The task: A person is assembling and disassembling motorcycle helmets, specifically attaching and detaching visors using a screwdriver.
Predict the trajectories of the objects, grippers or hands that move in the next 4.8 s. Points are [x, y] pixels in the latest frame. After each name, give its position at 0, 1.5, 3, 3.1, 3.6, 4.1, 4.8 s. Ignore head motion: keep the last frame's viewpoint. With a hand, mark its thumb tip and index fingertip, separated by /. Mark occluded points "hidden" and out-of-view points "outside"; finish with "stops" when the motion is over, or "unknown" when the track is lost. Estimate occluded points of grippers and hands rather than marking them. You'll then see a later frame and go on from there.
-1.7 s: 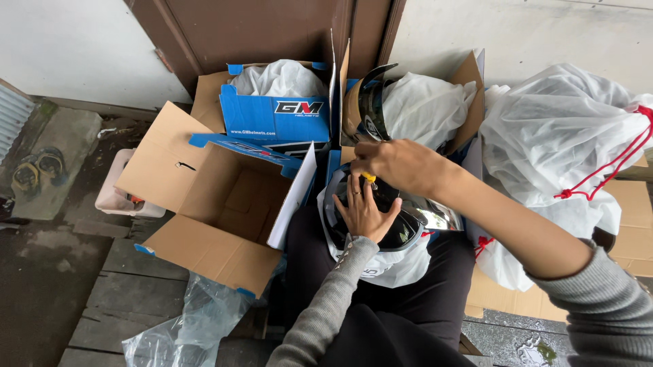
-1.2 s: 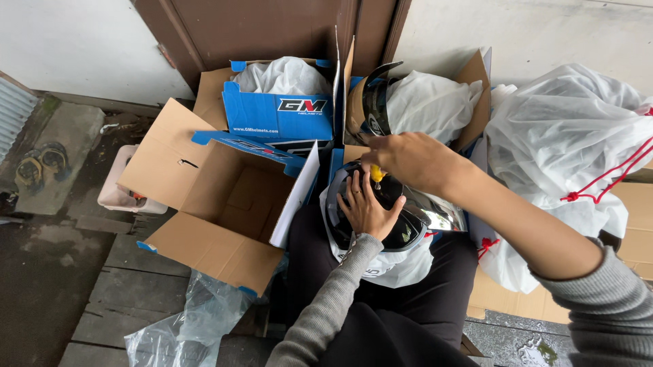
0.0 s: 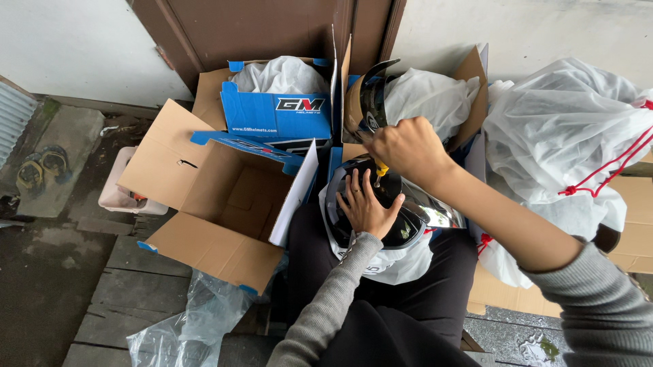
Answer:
right hand: [378, 153]/[394, 155] [381, 168]/[376, 165] [367, 169]/[387, 152] [366, 157]/[390, 148] [374, 162]/[396, 146] [378, 176]/[386, 158] [377, 175]/[379, 162]

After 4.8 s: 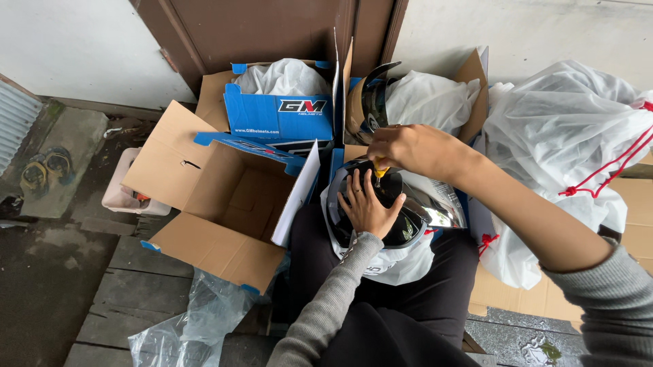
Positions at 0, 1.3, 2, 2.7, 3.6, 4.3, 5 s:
black motorcycle helmet with visor: [391, 203] [390, 204] [390, 205] [390, 205] [390, 199] [386, 192] [374, 184]
yellow-handled screwdriver: [382, 168] [375, 170] [375, 173] [369, 165] [398, 143] [468, 197] [421, 208]
white drawstring helmet bag: [400, 263] [400, 263] [400, 263] [400, 263] [400, 263] [390, 260] [379, 257]
left hand: [403, 202]/[369, 173] [403, 203]/[369, 174] [402, 202]/[369, 175] [402, 202]/[368, 176] [401, 201]/[367, 173] [372, 173]/[338, 158] [347, 152]/[319, 152]
right hand: [379, 175]/[381, 162] [378, 179]/[375, 170] [370, 175]/[376, 167] [376, 175]/[371, 174] [402, 162]/[407, 140] [458, 199]/[458, 198] [418, 215]/[420, 219]

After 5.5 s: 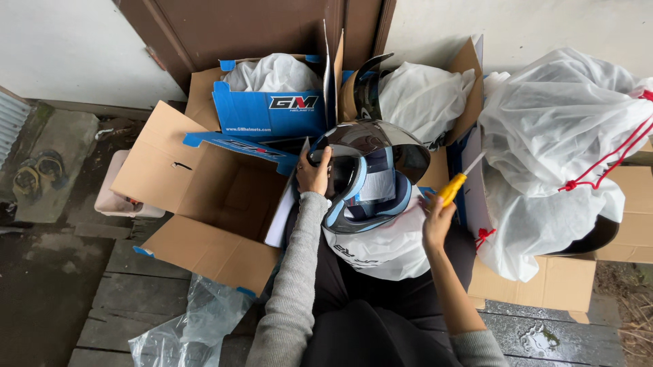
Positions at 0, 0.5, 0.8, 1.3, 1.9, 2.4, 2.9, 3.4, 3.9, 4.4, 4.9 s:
black motorcycle helmet with visor: [369, 177] [375, 181] [381, 173] [382, 193] [381, 215] [387, 199] [384, 204] stops
yellow-handled screwdriver: [453, 187] [450, 177] [468, 157] [489, 160] [481, 177] [465, 157] [450, 161] [456, 163] [417, 168] [402, 170] [396, 170]
white drawstring helmet bag: [380, 250] [388, 256] [388, 248] [431, 233] [388, 126] [383, 123] [383, 129] stops
left hand: [332, 147]/[307, 152] [327, 166]/[310, 169] [328, 187]/[322, 186] [309, 186]/[325, 180] [313, 196]/[314, 190] [328, 173]/[337, 182] [348, 192]/[346, 170] [382, 219]/[388, 197] [378, 225]/[386, 202] [372, 214]/[384, 200] [374, 215]/[387, 197]
right hand: [444, 201]/[443, 200] [443, 183]/[444, 186] [461, 171]/[458, 167] [490, 182]/[472, 163] [481, 197]/[465, 183] [469, 170]/[453, 158] [454, 177]/[439, 168] [467, 178]/[481, 161] [421, 179]/[421, 154] [407, 180]/[402, 160] [401, 178]/[392, 160]

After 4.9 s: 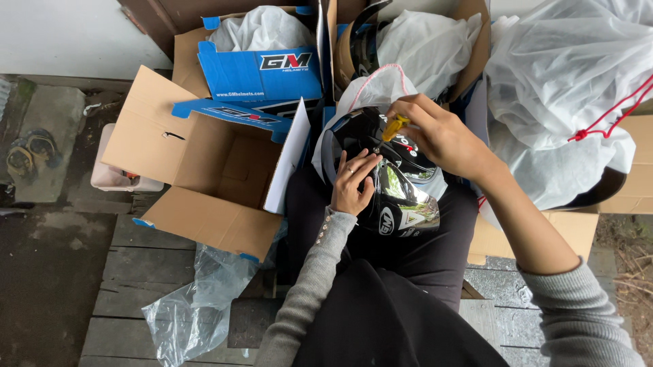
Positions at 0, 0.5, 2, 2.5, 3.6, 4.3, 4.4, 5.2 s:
yellow-handled screwdriver: [394, 127] [388, 129] [382, 136] [382, 137] [379, 139] [382, 134] stops
left hand: [372, 178]/[385, 159] [377, 174]/[388, 154] [379, 173]/[372, 143] [376, 173]/[368, 146] [377, 157]/[374, 136] [385, 148]/[382, 140] stops
right hand: [399, 136]/[390, 116] [380, 152]/[388, 130] [384, 139]/[390, 130] [381, 138]/[389, 125] [374, 136]/[379, 121] [390, 134]/[381, 126] [391, 136]/[379, 129] [386, 128]/[389, 112]

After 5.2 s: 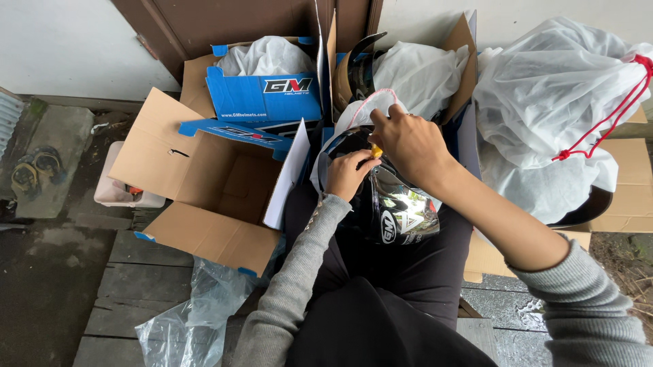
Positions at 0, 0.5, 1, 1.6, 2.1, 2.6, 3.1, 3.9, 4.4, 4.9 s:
yellow-handled screwdriver: [377, 151] [377, 154] [377, 144] [373, 153] [379, 150] [379, 148] [377, 145] stops
right hand: [379, 145]/[382, 130] [379, 150]/[384, 132] [376, 149]/[382, 126] [375, 150]/[378, 135] [386, 152]/[375, 142] [386, 147]/[383, 132] [378, 153]/[375, 135] [377, 148]/[381, 124] [376, 147]/[374, 118] [375, 158]/[371, 132]

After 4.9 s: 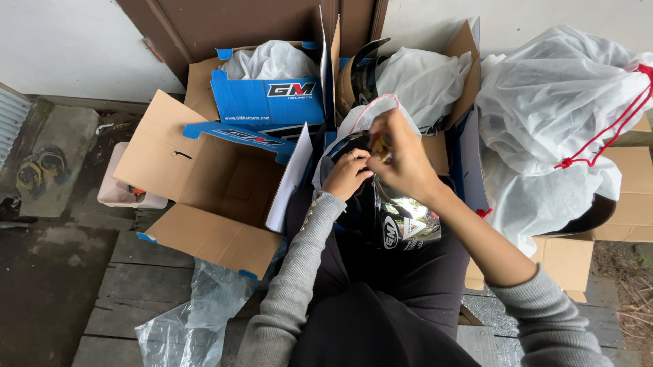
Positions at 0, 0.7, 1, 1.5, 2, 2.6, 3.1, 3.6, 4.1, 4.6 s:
yellow-handled screwdriver: [381, 146] hidden hidden hidden hidden hidden hidden hidden hidden [455, 199]
left hand: [377, 174]/[378, 169] [378, 172]/[376, 169] [381, 173]/[379, 171] [378, 169]/[373, 166] [369, 181]/[364, 167] [385, 201]/[362, 154] [384, 196]/[363, 151] [383, 211]/[364, 161] stops
right hand: [379, 163]/[375, 137] [412, 240]/[412, 203] [413, 240]/[416, 203] [413, 241]/[417, 202] [414, 243]/[418, 204] [425, 246]/[432, 207] [423, 244]/[431, 205] [409, 244]/[414, 204] [405, 242]/[408, 202] [463, 166]/[458, 170]

